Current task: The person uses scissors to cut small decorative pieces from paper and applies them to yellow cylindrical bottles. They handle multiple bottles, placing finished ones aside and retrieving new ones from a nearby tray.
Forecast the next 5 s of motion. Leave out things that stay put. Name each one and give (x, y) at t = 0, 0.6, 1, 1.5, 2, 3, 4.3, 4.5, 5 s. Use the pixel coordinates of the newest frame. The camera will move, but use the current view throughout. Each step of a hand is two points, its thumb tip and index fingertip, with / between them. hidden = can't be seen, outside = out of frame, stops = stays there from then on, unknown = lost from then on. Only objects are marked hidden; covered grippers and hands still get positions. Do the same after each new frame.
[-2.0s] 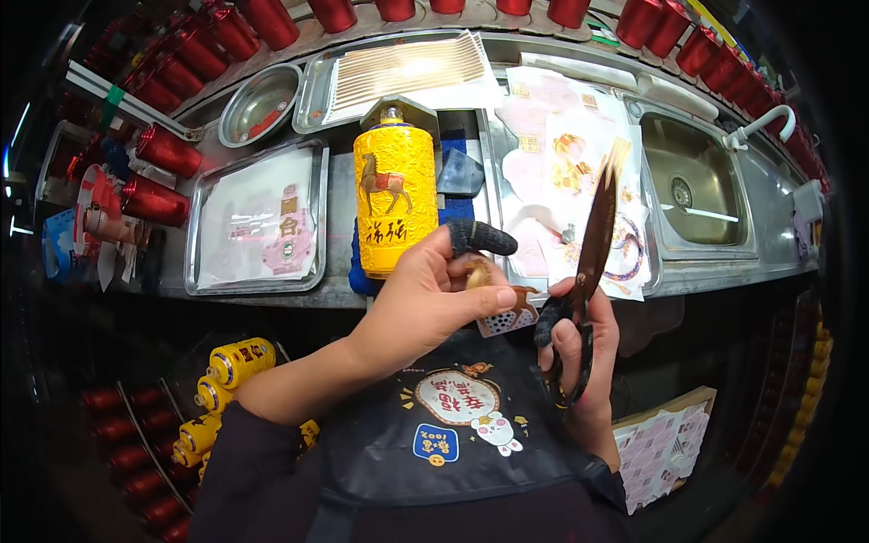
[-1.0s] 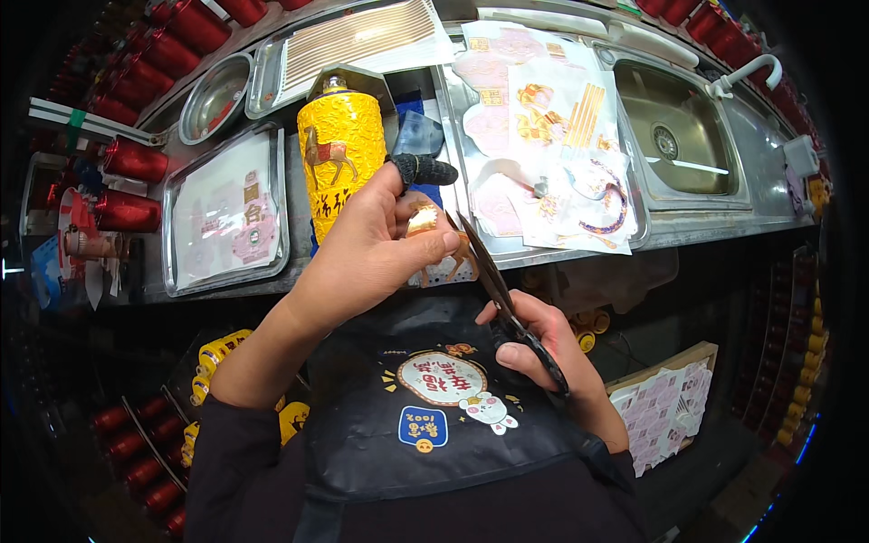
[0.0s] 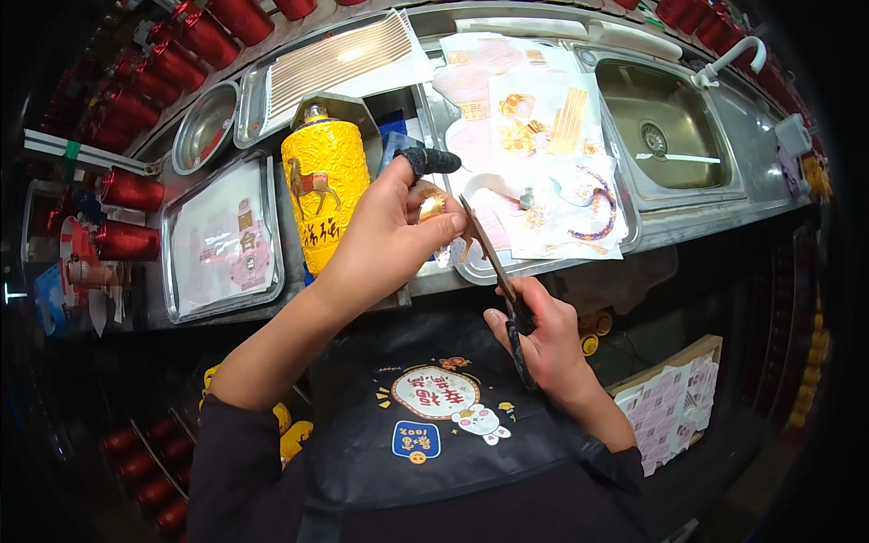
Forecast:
black-handled scissors: (506, 291) (566, 267) (584, 270) (565, 272) (540, 291) (655, 213) (628, 192) stops
orange and gold decal paper: (440, 225) (519, 139) (516, 114) stops
left hand: (466, 217)/(449, 188) (520, 120)/(524, 94) (541, 96)/(555, 77) (544, 193)/(527, 160) (504, 200)/(513, 171) (306, 165)/(293, 150) (298, 164)/(285, 145) (309, 179)/(298, 143) (326, 178)/(296, 134)
right hand: (489, 315)/(503, 289) (544, 288)/(567, 266) (559, 291)/(586, 270) (550, 290)/(578, 260) (532, 309)/(557, 278) (676, 228)/(681, 207) (345, 191)/(354, 186) (344, 186)/(352, 184) (351, 182)/(356, 173)

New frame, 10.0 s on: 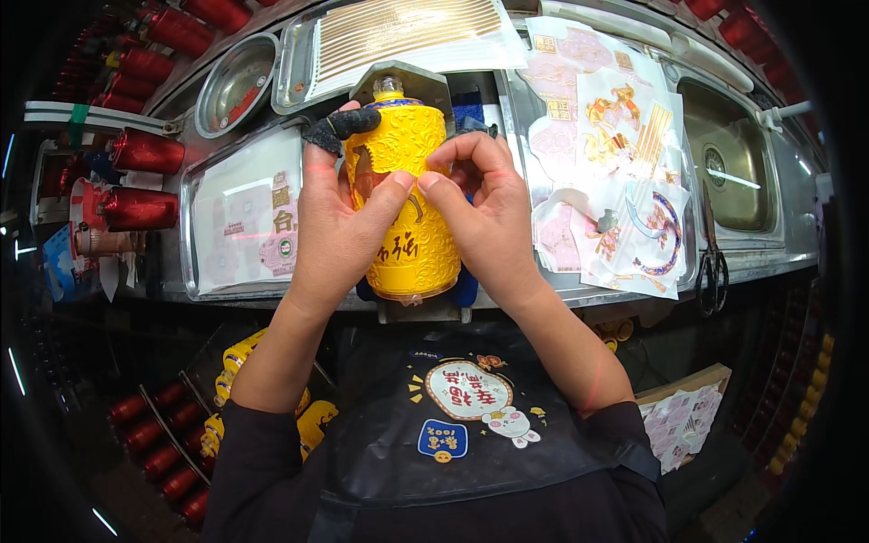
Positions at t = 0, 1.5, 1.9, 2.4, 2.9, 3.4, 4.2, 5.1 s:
right hand: (423, 183)/(435, 165) (417, 185)/(432, 168) (435, 180)/(434, 167) (421, 183)/(432, 165) (419, 182)/(432, 167) (436, 180)/(437, 163) (444, 185)/(438, 166) (422, 179)/(439, 165)

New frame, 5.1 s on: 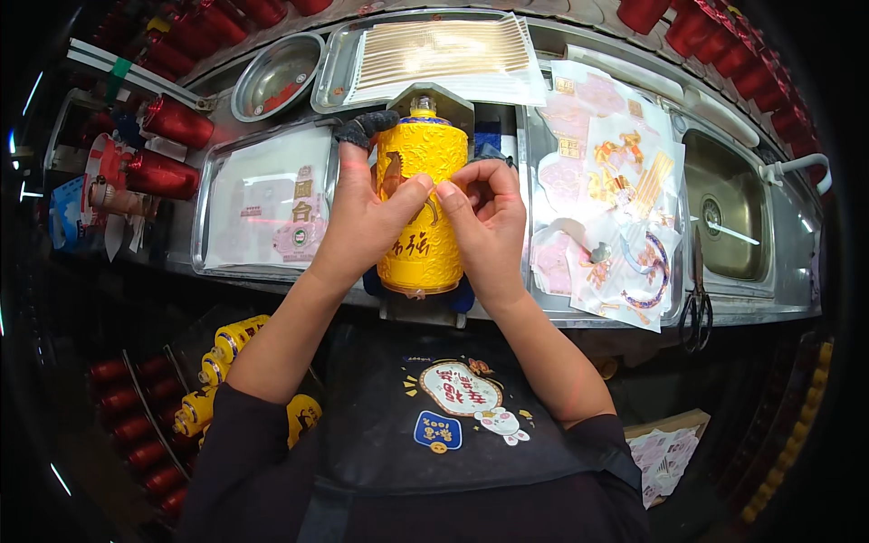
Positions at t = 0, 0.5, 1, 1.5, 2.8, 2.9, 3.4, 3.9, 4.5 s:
yellow bottle with horse design: (421, 204) (420, 203) (420, 203) (421, 204) (427, 198) (426, 194) (415, 227) (330, 264) (185, 412)
left hand: (426, 180)/(394, 118) (429, 183)/(395, 119) (431, 180)/(396, 116) (433, 175)/(399, 125) (406, 96)/(399, 108) (408, 89)/(397, 107) (372, 93)/(384, 103) (207, 186)/(211, 163) (84, 450)/(76, 426)
right hand: (439, 190)/(455, 180) (438, 193)/(458, 177) (450, 191)/(461, 175) (444, 187)/(459, 169) (442, 287)/(487, 201) (433, 269)/(474, 187) (443, 301)/(462, 224) (385, 326)/(353, 259) (282, 389)/(200, 343)

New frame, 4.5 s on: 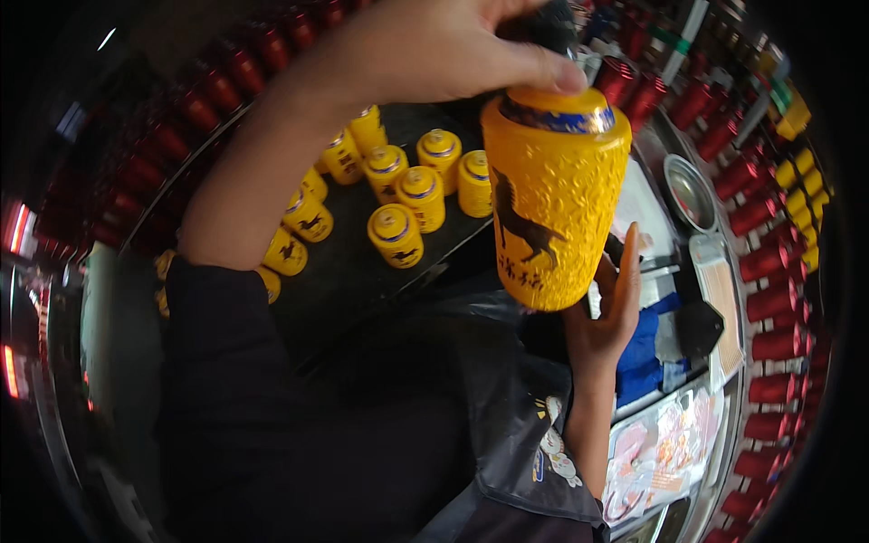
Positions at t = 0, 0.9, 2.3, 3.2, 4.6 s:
yellow bottle with horse design: (553, 197) (199, 324) (160, 323) hidden hidden
yellow bottle with horse design: (395, 235) (395, 235) (384, 220) (521, 227) (632, 325)
left hand: (595, 72)/(581, 52) (186, 307)/(177, 313) (392, 192)/(370, 185) (592, 114)/(585, 127) (691, 316)/(683, 297)
right hand: (556, 283)/(625, 227) (504, 219)/(510, 194) (526, 251)/(534, 229) (515, 291)/(574, 246) (623, 326)/(666, 358)

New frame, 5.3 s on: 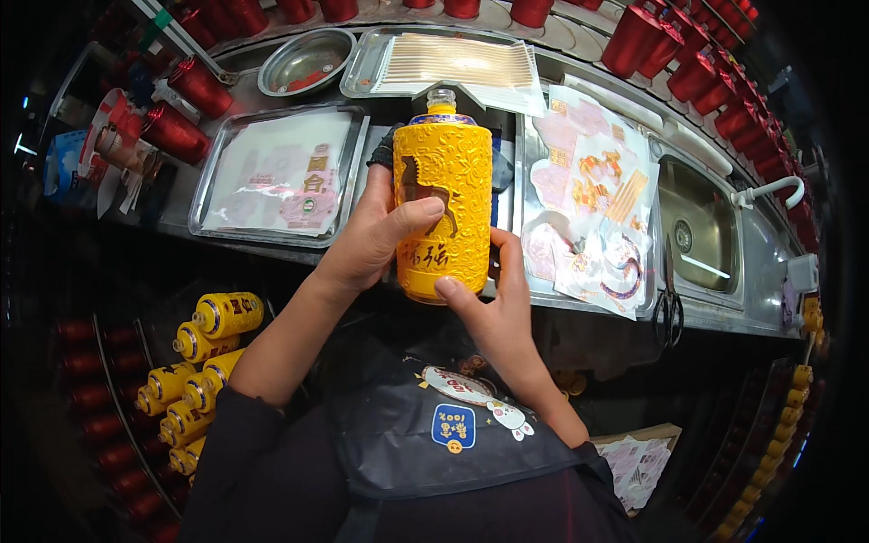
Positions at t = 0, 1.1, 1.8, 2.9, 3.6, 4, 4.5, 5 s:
yellow bottle with horse design: (443, 206) (445, 234) (439, 232) (435, 213) (437, 187) stops
left hand: (437, 202)/(425, 165) (446, 234)/(431, 183) (445, 235)/(427, 186) (447, 206)/(423, 173) (448, 166)/(424, 152) (447, 194)/(416, 170) (449, 173)/(430, 142) (446, 170)/(421, 150)
right hand: (439, 280)/(479, 229) (476, 232)/(492, 179) (467, 238)/(487, 172) (461, 207)/(477, 166) (462, 173)/(471, 144) (599, 236)/(591, 225) (660, 337)/(674, 318) (660, 335)/(677, 307)

